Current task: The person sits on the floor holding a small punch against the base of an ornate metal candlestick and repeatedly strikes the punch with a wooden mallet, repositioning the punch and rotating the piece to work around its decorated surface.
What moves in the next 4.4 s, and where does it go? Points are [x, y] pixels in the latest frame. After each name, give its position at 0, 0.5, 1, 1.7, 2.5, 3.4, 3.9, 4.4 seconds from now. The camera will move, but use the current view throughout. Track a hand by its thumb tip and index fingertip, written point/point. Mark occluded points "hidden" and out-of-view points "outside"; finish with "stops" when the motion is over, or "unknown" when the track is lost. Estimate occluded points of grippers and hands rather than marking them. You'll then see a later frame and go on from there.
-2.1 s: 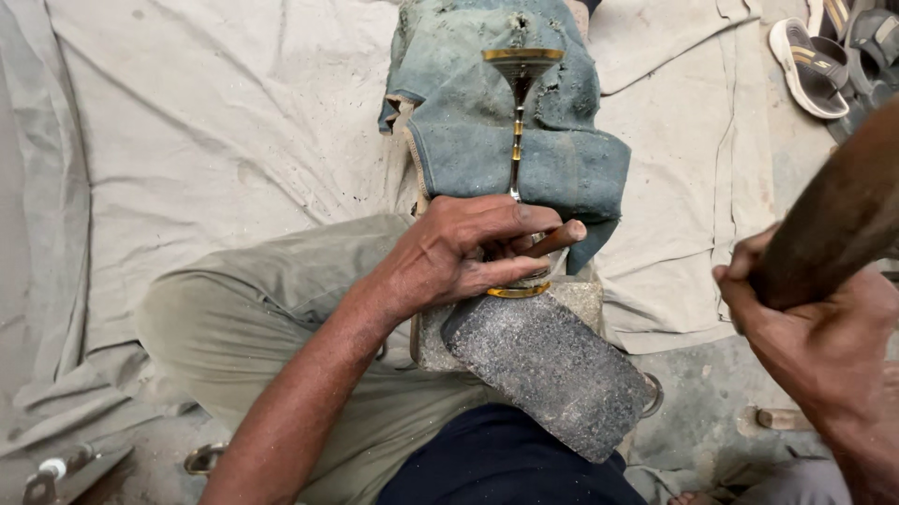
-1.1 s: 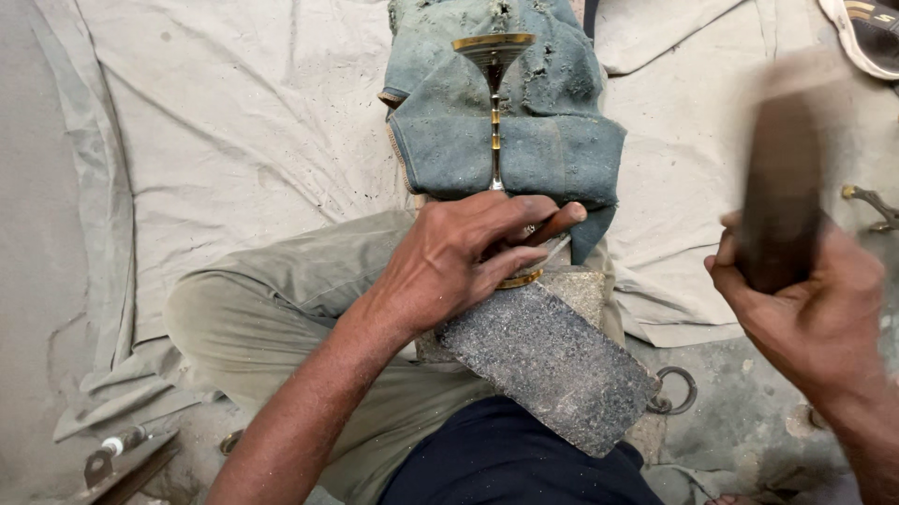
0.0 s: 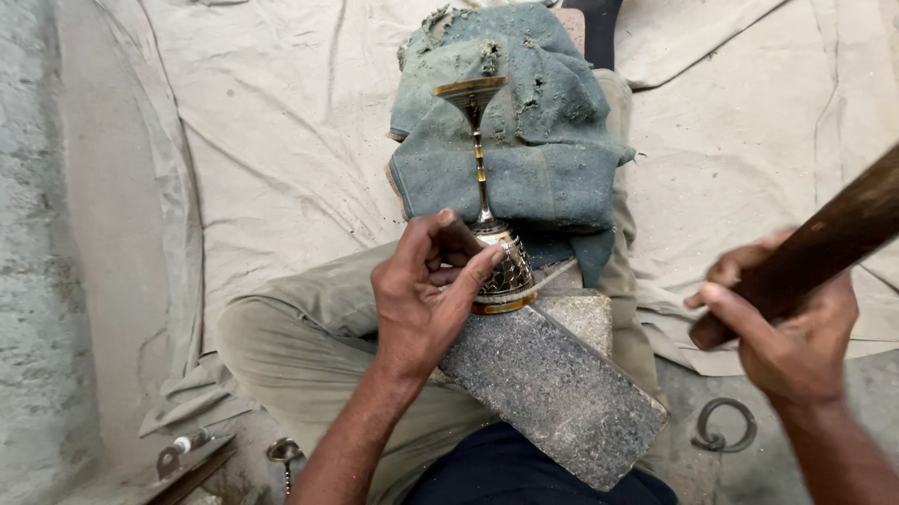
dark wooden mallet stick: [822, 245] [623, 147] [564, 154] [582, 176] [543, 167] [560, 180] [554, 141] [599, 152]
small brown metal punch: [465, 236] [469, 237] [473, 235] [467, 230] [461, 225] [465, 234] [479, 220] [493, 197]
left hand: [491, 254]/[461, 219] [502, 245]/[472, 222] [502, 244]/[469, 212] [495, 235]/[464, 216] [486, 236]/[453, 199] [486, 235]/[455, 200] [503, 233]/[472, 193] [509, 219]/[486, 181]
right hand: [701, 291]/[725, 268] [770, 184]/[738, 121] [703, 177]/[674, 113] [704, 190]/[669, 135] [670, 192]/[636, 141] [671, 179]/[654, 156] [657, 149]/[632, 100] [718, 175]/[683, 133]

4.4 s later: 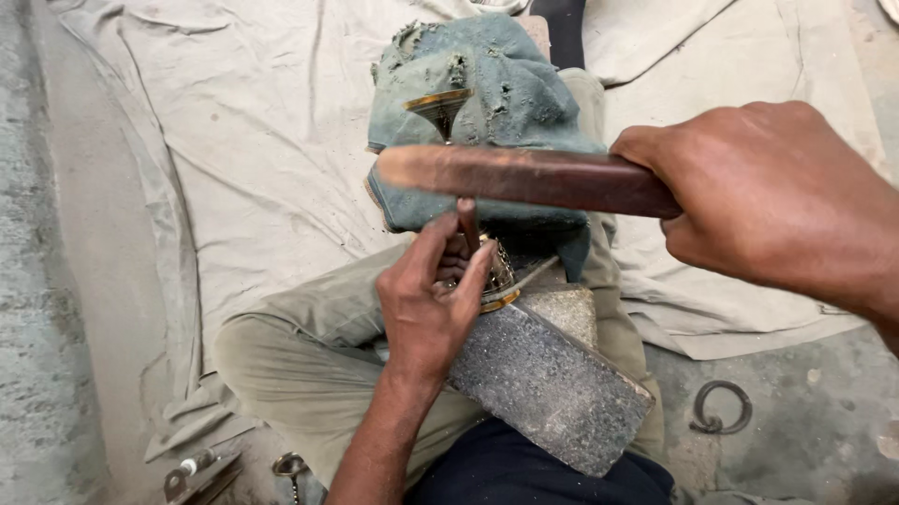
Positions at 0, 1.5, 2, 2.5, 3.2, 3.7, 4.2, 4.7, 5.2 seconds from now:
dark wooden mallet stick: [569, 180] [464, 182] [464, 177] [505, 184] [473, 165] [446, 168] [484, 177] [531, 174] [618, 150]
small brown metal punch: [471, 227] [424, 243] [420, 238] [421, 240] [421, 233] [417, 236] [432, 245] [436, 230] [427, 213]
left hand: [488, 248]/[464, 213] [450, 243]/[426, 237] [447, 242]/[425, 230] [446, 245]/[421, 232] [449, 247]/[415, 217] [447, 245]/[419, 229] [460, 249]/[429, 232] [458, 246]/[432, 224] [442, 246]/[426, 191]
right hand: [681, 198]/[645, 159] [598, 203]/[566, 145] [586, 171]/[584, 157] [568, 169]/[551, 146] [569, 159]/[558, 134] [548, 185]/[530, 139] [578, 175]/[557, 140] [599, 185]/[593, 145] [594, 249]/[607, 228]

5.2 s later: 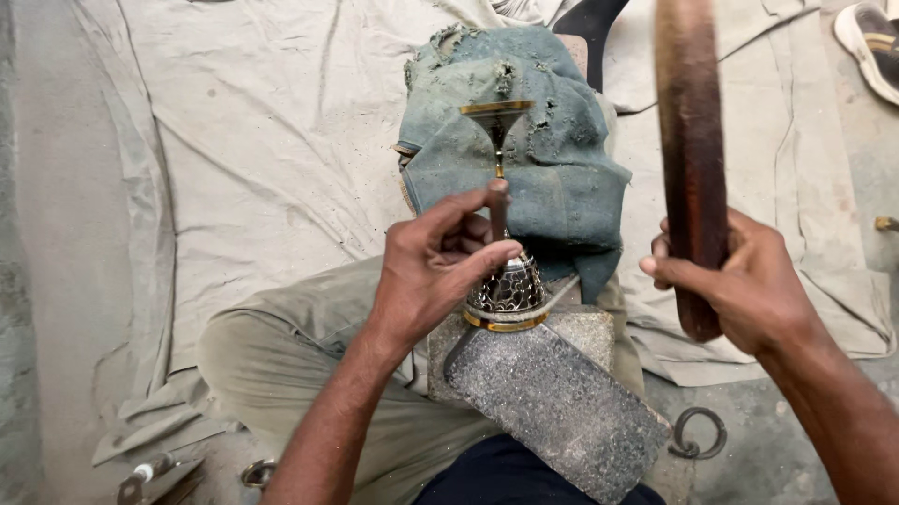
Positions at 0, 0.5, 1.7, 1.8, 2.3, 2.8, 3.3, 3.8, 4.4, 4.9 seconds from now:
dark wooden mallet stick: [692, 168] [775, 134] [725, 209] [724, 206] [692, 248] [723, 240] [808, 234] [815, 271] [728, 284] [834, 326]
small brown metal punch: [497, 213] [504, 227] [487, 239] [493, 240] [491, 248] [491, 256] [488, 259] [489, 264] [510, 257] [517, 263]
left hand: [511, 251]/[499, 189] [503, 265]/[506, 201] [486, 281]/[492, 216] [488, 281]/[497, 219] [484, 287]/[499, 225] [478, 298]/[498, 236] [471, 299]/[499, 237] [475, 301]/[501, 245] [498, 300]/[525, 238] [504, 302]/[535, 248]
right hand: [654, 269]/[666, 248] [685, 256]/[704, 229] [744, 271]/[754, 232] [744, 283]/[745, 253] [737, 305]/[732, 263] [708, 310]/[731, 281] [717, 322]/[719, 279] [710, 318]/[727, 276] [701, 376]/[728, 339] [781, 298]/[777, 281]

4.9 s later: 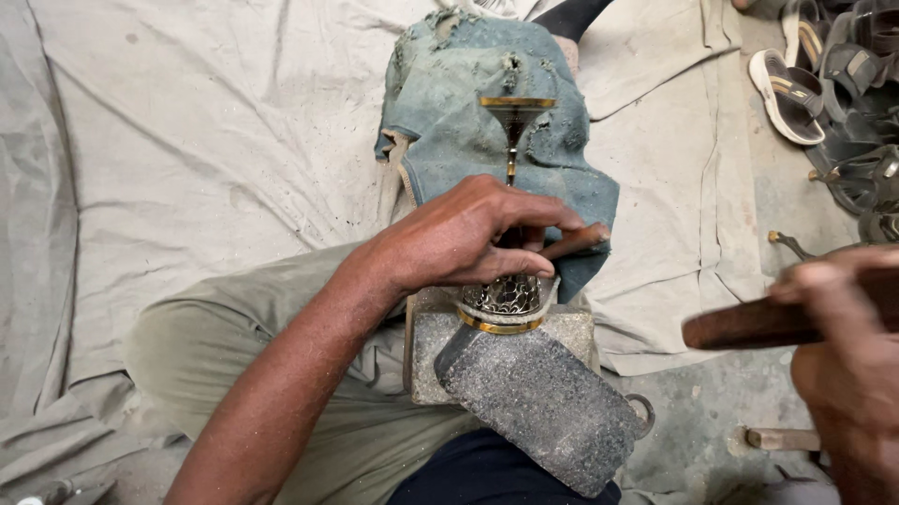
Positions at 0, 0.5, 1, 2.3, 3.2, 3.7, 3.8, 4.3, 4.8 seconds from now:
dark wooden mallet stick: [829, 311] [601, 339] [604, 350] [608, 369] [699, 287] [662, 308] [654, 280] [628, 262] [633, 295]
small brown metal punch: [572, 244] [453, 169] [580, 161] [508, 319] [532, 328] [526, 329] [524, 318] stops
ornate goblet-shaped metal candlestick: [508, 215] [508, 215] [523, 241] [617, 284] stops
left hand: [555, 283]/[591, 229] [479, 191]/[486, 164] [582, 149]/[588, 98] [521, 335]/[511, 294] [545, 338]/[530, 304] [540, 338]/[518, 297] [541, 337]/[521, 296] [537, 338]/[524, 299] [535, 337]/[527, 292]
right hand: [782, 287]/[782, 271] [581, 372]/[593, 336] [587, 382]/[609, 344] [599, 384]/[592, 353] [798, 328]/[784, 276] [742, 333]/[735, 290] [740, 329]/[742, 273] [718, 325]/[719, 280] [706, 314]/[700, 301]

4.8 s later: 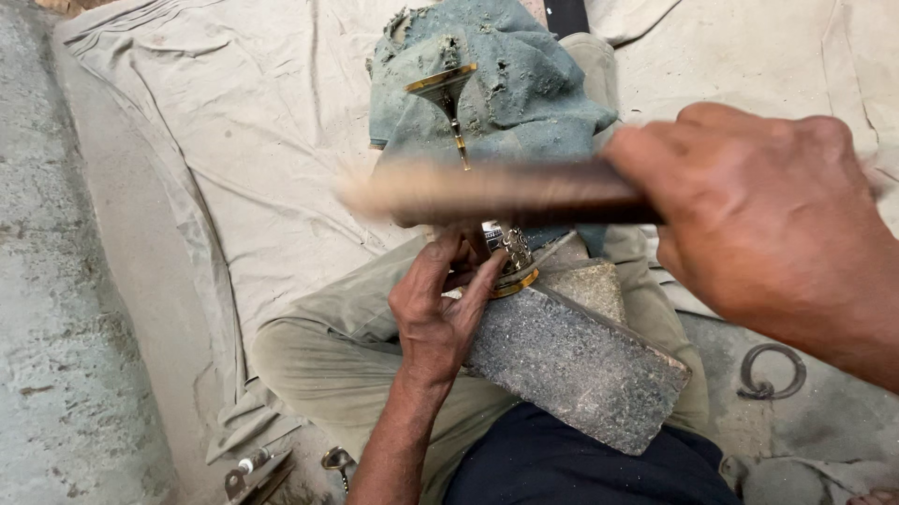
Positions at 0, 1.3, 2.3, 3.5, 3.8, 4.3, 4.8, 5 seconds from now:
dark wooden mallet stick: [576, 192] [536, 175] [450, 186] [636, 199] [627, 191] [635, 208] [607, 196] [607, 196]
small brown metal punch: [475, 241] [485, 238] [440, 256] [506, 248] [508, 246] [507, 245] stops
left hand: [499, 259]/[467, 217] [495, 263]/[477, 222] [472, 259]/[445, 245] [526, 263]/[502, 222] stops
right hand: [670, 189]/[650, 177] [651, 219]/[635, 164] [602, 173]/[551, 110] [742, 242]/[720, 186] [740, 243]/[729, 189] [734, 241]/[712, 199] [705, 237]/[681, 181] [711, 235]/[686, 184]

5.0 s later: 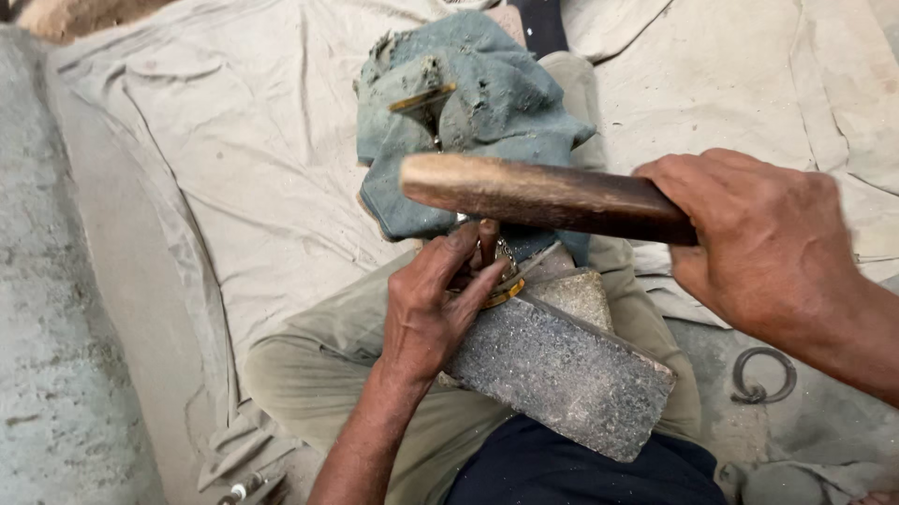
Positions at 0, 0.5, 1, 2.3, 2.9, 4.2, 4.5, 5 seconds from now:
dark wooden mallet stick: [583, 201] [587, 161] [562, 176] [662, 157] [658, 124] [621, 133] [608, 125] [630, 93]
small brown metal punch: [487, 243] [490, 243] [443, 270] [481, 188] [496, 188] [499, 185] [496, 182] [487, 184]
left hand: [502, 267]/[484, 226] [504, 267]/[493, 222] [477, 272]/[452, 263] [488, 228]/[479, 166] [490, 231]/[492, 175] [498, 229]/[498, 170] [494, 228]/[492, 167] [489, 225]/[487, 161]
right hand: [683, 234]/[656, 186] [655, 221]/[642, 175] [670, 213]/[657, 164] [642, 245]/[647, 220] [665, 213]/[664, 189] [663, 202]/[656, 167] [658, 197]/[646, 166] [644, 198]/[636, 165]

